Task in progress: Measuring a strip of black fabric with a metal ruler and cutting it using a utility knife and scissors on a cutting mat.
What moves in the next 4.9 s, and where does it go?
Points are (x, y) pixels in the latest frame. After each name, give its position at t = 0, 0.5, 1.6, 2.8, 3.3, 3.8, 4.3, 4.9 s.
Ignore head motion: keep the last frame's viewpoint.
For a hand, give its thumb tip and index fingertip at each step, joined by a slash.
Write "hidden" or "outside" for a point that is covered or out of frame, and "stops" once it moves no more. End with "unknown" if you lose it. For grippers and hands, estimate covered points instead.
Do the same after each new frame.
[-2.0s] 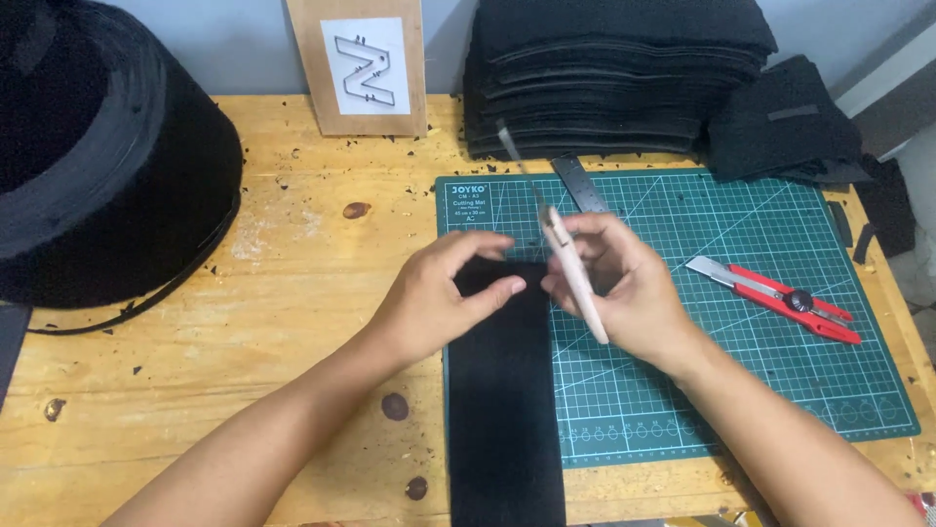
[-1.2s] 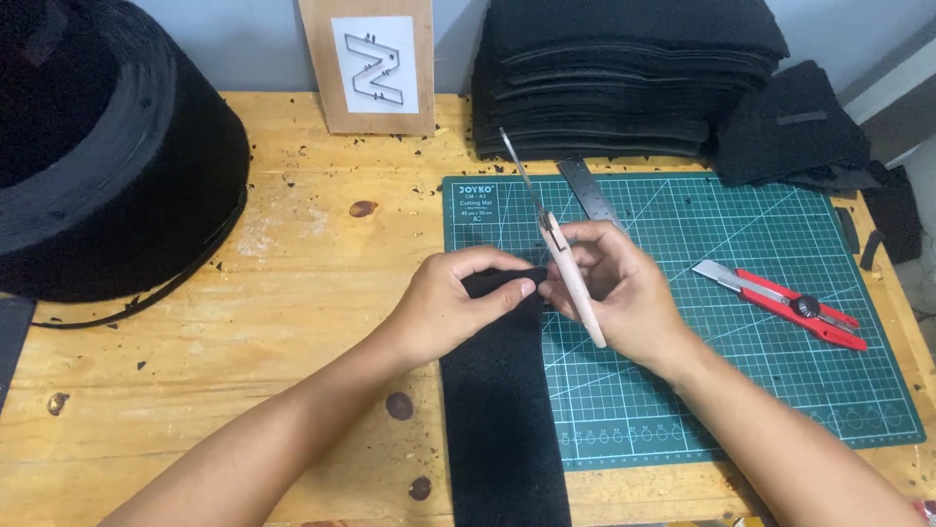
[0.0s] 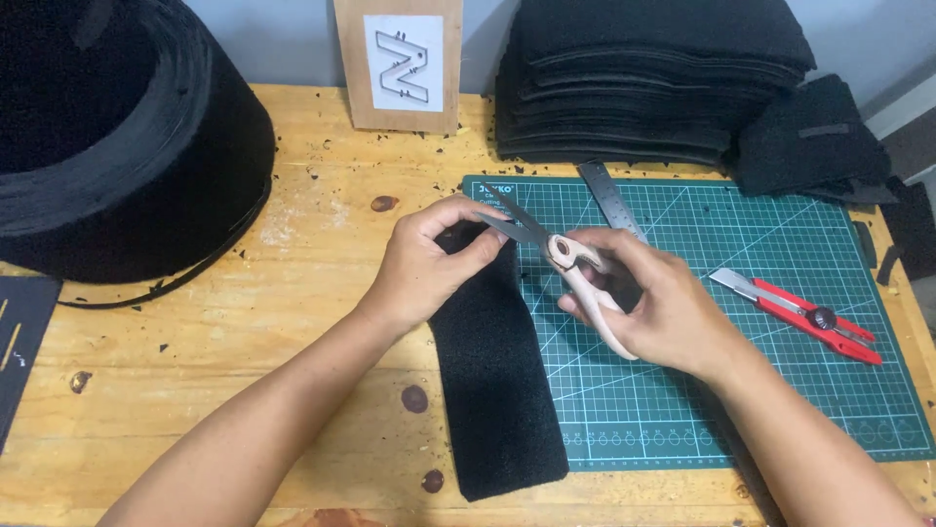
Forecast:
black fabric strip: (493, 360) (494, 363) (491, 366) (489, 372) (485, 374) (483, 377) (487, 380) (527, 373)
scissors with pale pink handles: (565, 258) (561, 259) (554, 263) (552, 268) (553, 268) (552, 272) (577, 238) (616, 220)
left hand: (505, 237)/(508, 216) (508, 243)/(514, 224) (509, 250)/(511, 235) (516, 254)/(521, 238) (520, 254)/(523, 240) (523, 258)/(526, 243) (523, 261)/(528, 247) (525, 261)/(520, 225)
right hand: (567, 302)/(566, 238) (564, 303)/(563, 239) (552, 304)/(555, 244) (550, 311)/(550, 252) (551, 310)/(550, 250) (552, 318)/(550, 257) (563, 291)/(573, 238) (587, 273)/(614, 210)

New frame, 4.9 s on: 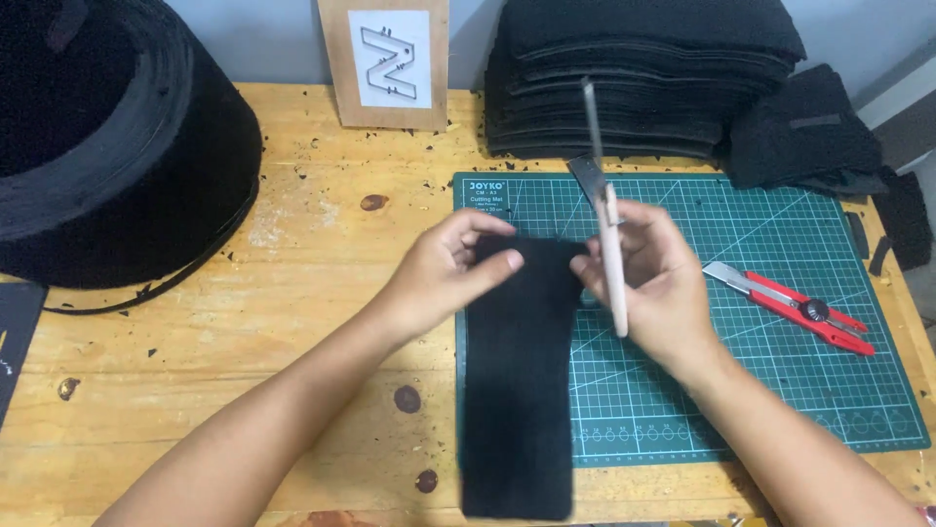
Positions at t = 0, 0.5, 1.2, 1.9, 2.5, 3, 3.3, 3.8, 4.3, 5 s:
black fabric strip: (519, 372) (456, 354) (423, 323) (424, 308) (400, 278) (404, 273) stops
scissors with pale pink handles: (607, 217) (564, 242) (574, 237) (572, 237) (559, 256) (558, 258) (554, 261) (551, 260) stops
left hand: (515, 260)/(511, 223) (512, 251)/(525, 237) (525, 273)/(538, 267) (536, 288)/(540, 281) (502, 237)/(504, 232) (492, 243)/(498, 227) (496, 246)/(502, 229) (501, 246)/(505, 230) (506, 246)/(509, 231) (512, 249)/(515, 235)
right hand: (578, 270)/(605, 207) (550, 294)/(562, 234) (553, 291)/(565, 229) (555, 296)/(565, 236) (560, 297)/(555, 223) (561, 298)/(555, 232) (558, 301)/(553, 232) (556, 299)/(555, 234) (552, 300)/(552, 240) (542, 304)/(541, 243)

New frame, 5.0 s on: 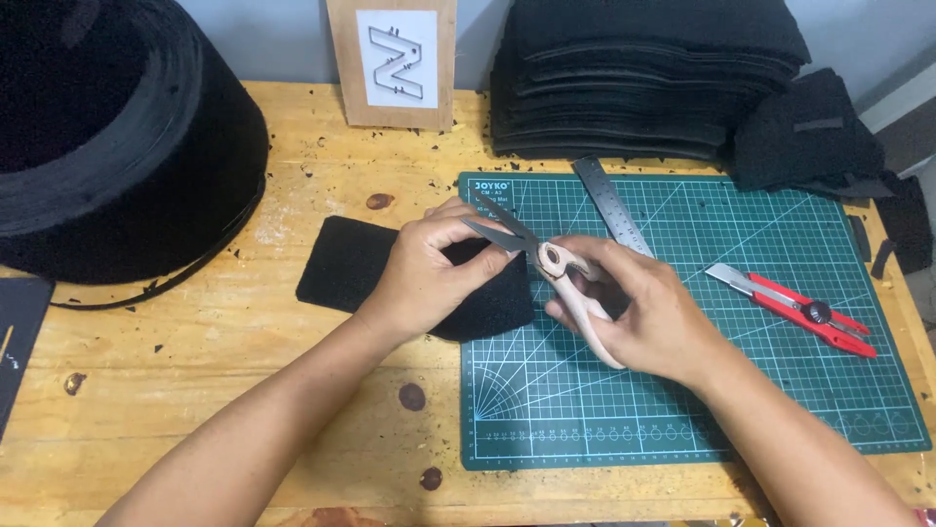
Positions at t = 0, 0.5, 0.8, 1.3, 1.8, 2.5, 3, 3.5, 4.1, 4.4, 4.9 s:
black fabric strip: (417, 275) (418, 279) (418, 281) (421, 282) (419, 289) (422, 289) (417, 292) (425, 294) (438, 291) (451, 299) (517, 230)
scissors with pale pink handles: (554, 265) (553, 266) (553, 267) (555, 271) (555, 273) (583, 236) (592, 227) (597, 250) (585, 259) (599, 270) (599, 270)
left hand: (519, 248)/(522, 234) (519, 249)/(524, 236) (518, 251)/(526, 239) (518, 254)/(523, 241) (519, 255)/(523, 244) (518, 244)/(521, 232) (496, 227)/(517, 215) (509, 244)/(521, 220) (534, 264)/(551, 242) (548, 276)/(568, 249) (447, 224)/(448, 195)
right hand: (549, 303)/(548, 242) (548, 310)/(548, 248) (549, 310)/(547, 247) (552, 319)/(545, 252) (556, 328)/(546, 260) (570, 292)/(568, 241) (576, 278)/(594, 212) (625, 291)/(625, 248) (625, 303)/(622, 258) (558, 323)/(549, 272) (629, 221)/(629, 215)

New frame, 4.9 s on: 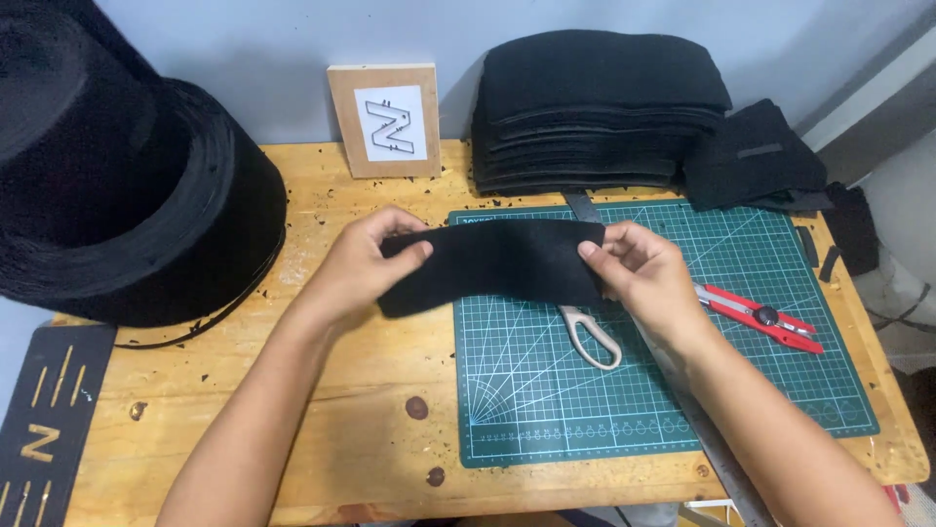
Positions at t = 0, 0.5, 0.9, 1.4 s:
black fabric strip: (493, 262) (513, 264) stops
left hand: (434, 262)/(433, 238) (406, 261)/(395, 221) (406, 270)/(401, 235) (408, 263)/(405, 242)
right hand: (586, 248)/(587, 243) (606, 250)/(607, 241) (618, 256)/(616, 241) (613, 254)/(619, 247)

